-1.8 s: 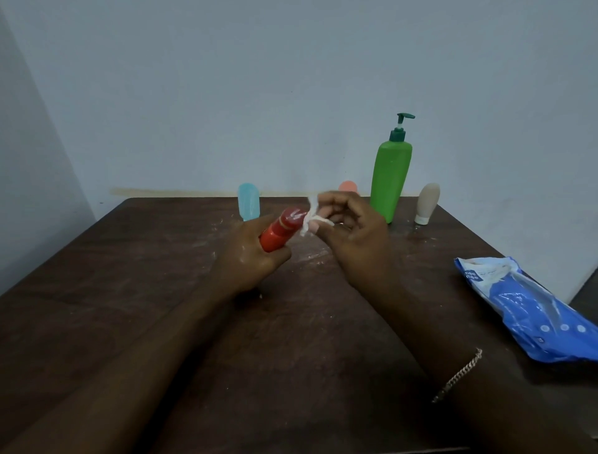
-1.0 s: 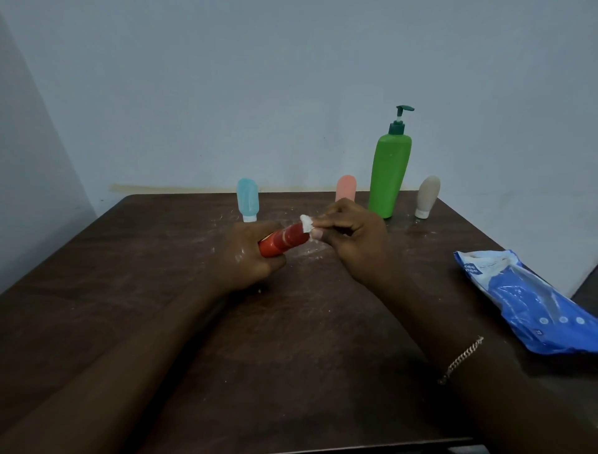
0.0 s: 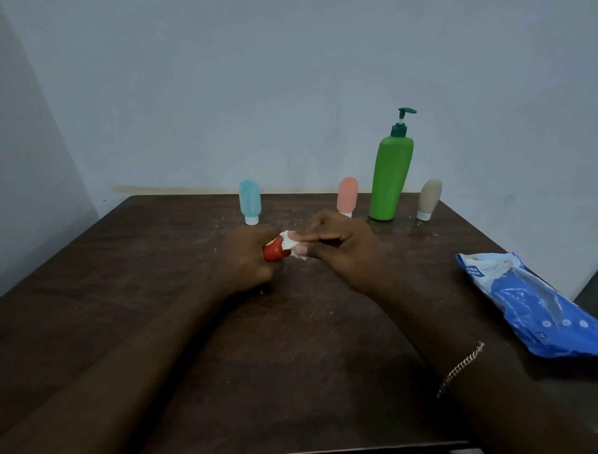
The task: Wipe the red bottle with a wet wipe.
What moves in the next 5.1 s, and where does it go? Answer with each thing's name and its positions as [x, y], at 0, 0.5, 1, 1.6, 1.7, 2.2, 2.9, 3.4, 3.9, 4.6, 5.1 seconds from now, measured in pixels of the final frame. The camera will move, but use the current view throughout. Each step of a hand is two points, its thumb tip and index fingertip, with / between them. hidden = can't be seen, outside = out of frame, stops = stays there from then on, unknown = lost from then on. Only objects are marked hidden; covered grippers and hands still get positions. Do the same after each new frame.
red shampoo bottle: [270, 251] [272, 250] [263, 237] [251, 225] [252, 225] [255, 227] [257, 231] stops
white wet wipe: [291, 242] [300, 231] [313, 228] [310, 221] [306, 227] [309, 220] [307, 235] [316, 224] [309, 224] [300, 234] [306, 230]
left hand: [282, 262]/[284, 248] [285, 262]/[287, 246] [287, 236]/[274, 209] [237, 206]/[255, 221] [236, 206]/[256, 222] [242, 209]/[261, 224] [246, 212]/[262, 225] stops
right hand: [299, 246]/[292, 228] [305, 236]/[302, 220] [317, 226]/[316, 219] [313, 232]/[311, 211] [311, 233]/[312, 214] [316, 227]/[315, 217] [312, 239]/[314, 234] [320, 226]/[318, 210] [313, 227]/[316, 218] [300, 241]/[303, 234] [308, 229]/[309, 220]

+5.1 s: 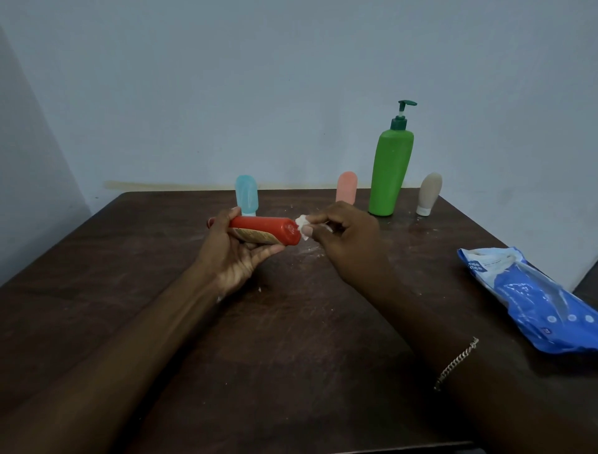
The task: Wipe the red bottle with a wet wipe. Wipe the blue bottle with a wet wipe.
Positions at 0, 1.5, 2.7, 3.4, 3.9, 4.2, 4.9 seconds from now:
red shampoo bottle: [257, 229] [250, 220] [304, 180] stops
small blue squeeze bottle: [247, 196] [247, 196] [247, 196] [247, 196] [247, 196] [247, 195] [271, 210]
white wet wipe: [305, 226] [296, 256] [362, 227] [359, 229] [353, 231] stops
left hand: [244, 210]/[261, 224] [248, 202]/[254, 215] [318, 175]/[294, 158] [321, 183]/[291, 160] [258, 215]/[225, 203] [265, 213]/[234, 204] [279, 234]/[263, 228]
right hand: [307, 225]/[307, 216] [301, 252]/[295, 253] [360, 227]/[362, 221] [356, 228]/[358, 223] [352, 230]/[353, 225] stops

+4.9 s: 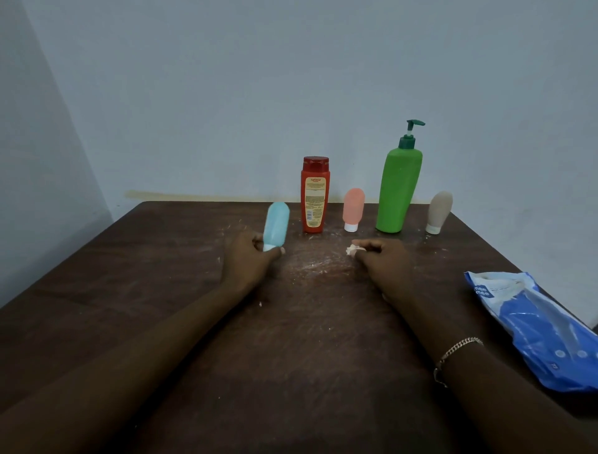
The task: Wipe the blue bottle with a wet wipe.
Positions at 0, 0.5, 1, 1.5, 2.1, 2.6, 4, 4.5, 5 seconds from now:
small blue squeeze bottle: [276, 226] [306, 251] [313, 258] [310, 259] [313, 266] stops
white wet wipe: [353, 250] [343, 244] [343, 244] [307, 270] [334, 262] [335, 259] [336, 250] [339, 253] [334, 259]
left hand: [283, 249]/[267, 242] [302, 275]/[288, 262] [304, 277]/[294, 264] [306, 277]/[295, 270] [308, 275]/[294, 270] [311, 279]/[296, 267] [309, 283]/[299, 266] [310, 283]/[299, 266] [305, 274]/[301, 265]
right hand: [354, 249]/[354, 241] [346, 246]/[348, 230] [347, 246]/[349, 232] [314, 268]/[312, 258] [335, 265]/[335, 254] [336, 258]/[337, 248] [340, 247]/[339, 244] [344, 251]/[343, 248] [338, 257]/[338, 251]

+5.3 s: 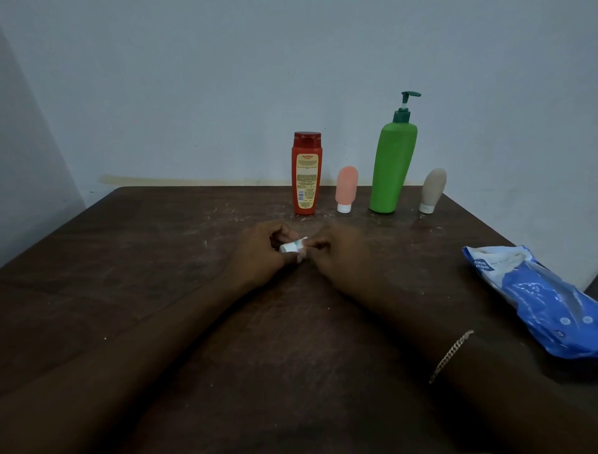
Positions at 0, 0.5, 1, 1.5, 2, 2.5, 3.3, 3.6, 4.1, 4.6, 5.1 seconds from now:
small blue squeeze bottle: [296, 246] [309, 247] [311, 247] [314, 247] [306, 250] [291, 252] [308, 247] [289, 247] [295, 247] [308, 221] [312, 209]
white wet wipe: [303, 243] [321, 244] [330, 243] [338, 240] [309, 237] [290, 246] [326, 237] [300, 241] [301, 239] [340, 210] [303, 243]
left hand: [301, 253]/[296, 241] [306, 252]/[296, 246] [305, 259]/[298, 239] [308, 260]/[298, 242] [307, 264]/[299, 239] [307, 262]/[301, 241] [300, 261]/[298, 239] [298, 256]/[294, 243] [303, 255]/[294, 240] [303, 233]/[290, 216] [308, 227]/[293, 216]
right hand: [308, 243]/[305, 239] [324, 242]/[322, 236] [333, 238]/[331, 232] [341, 236]/[339, 233] [318, 235]/[313, 223] [298, 245]/[291, 234] [334, 231]/[331, 224] [296, 240]/[293, 226] [303, 237]/[297, 226] [343, 214]/[340, 211] [302, 241]/[299, 236]

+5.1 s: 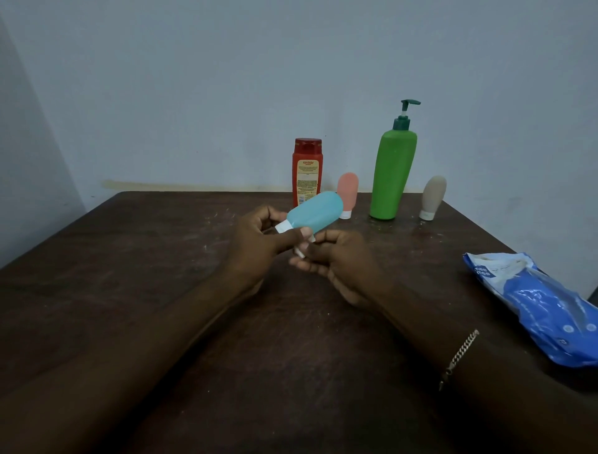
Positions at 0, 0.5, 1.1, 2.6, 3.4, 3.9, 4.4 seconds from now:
small blue squeeze bottle: [312, 213] [279, 227] [290, 236] [287, 232] [283, 246] stops
white wet wipe: [303, 248] [328, 218] [304, 226] [306, 214] [309, 238] stops
left hand: [308, 232]/[293, 221] [281, 211]/[278, 206] [301, 251]/[291, 249] [301, 242]/[299, 243] [291, 266]/[290, 245] stops
right hand: [302, 246]/[299, 241] [334, 223]/[332, 217] [317, 235]/[307, 219] [320, 226]/[319, 221] [319, 240]/[315, 232] [316, 244]/[315, 236] [313, 245]/[312, 237]

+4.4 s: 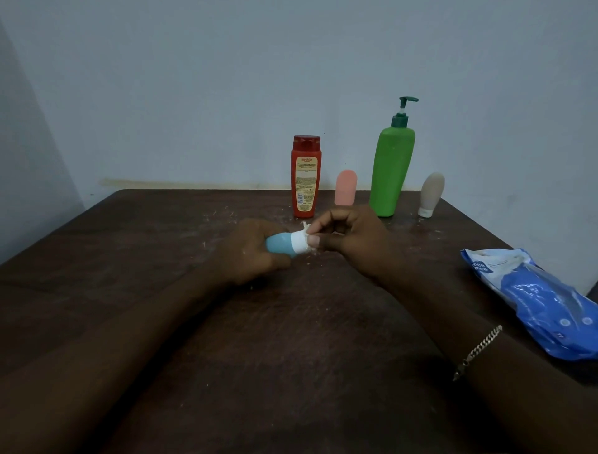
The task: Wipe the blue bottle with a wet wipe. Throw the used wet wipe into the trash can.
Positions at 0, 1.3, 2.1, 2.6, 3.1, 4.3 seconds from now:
small blue squeeze bottle: [284, 243] [265, 222] [257, 195] [259, 193] hidden hidden
white wet wipe: [307, 229] [322, 239] [328, 231] [330, 228] [345, 202] outside
left hand: [292, 261]/[292, 242] [269, 219]/[263, 212] [260, 197]/[255, 176] [265, 207]/[252, 163] [307, 197]/[294, 160] outside
right hand: [311, 241]/[310, 233] [330, 232]/[324, 229] [327, 233]/[328, 220] [328, 233]/[334, 222] [349, 210]/[349, 189] outside

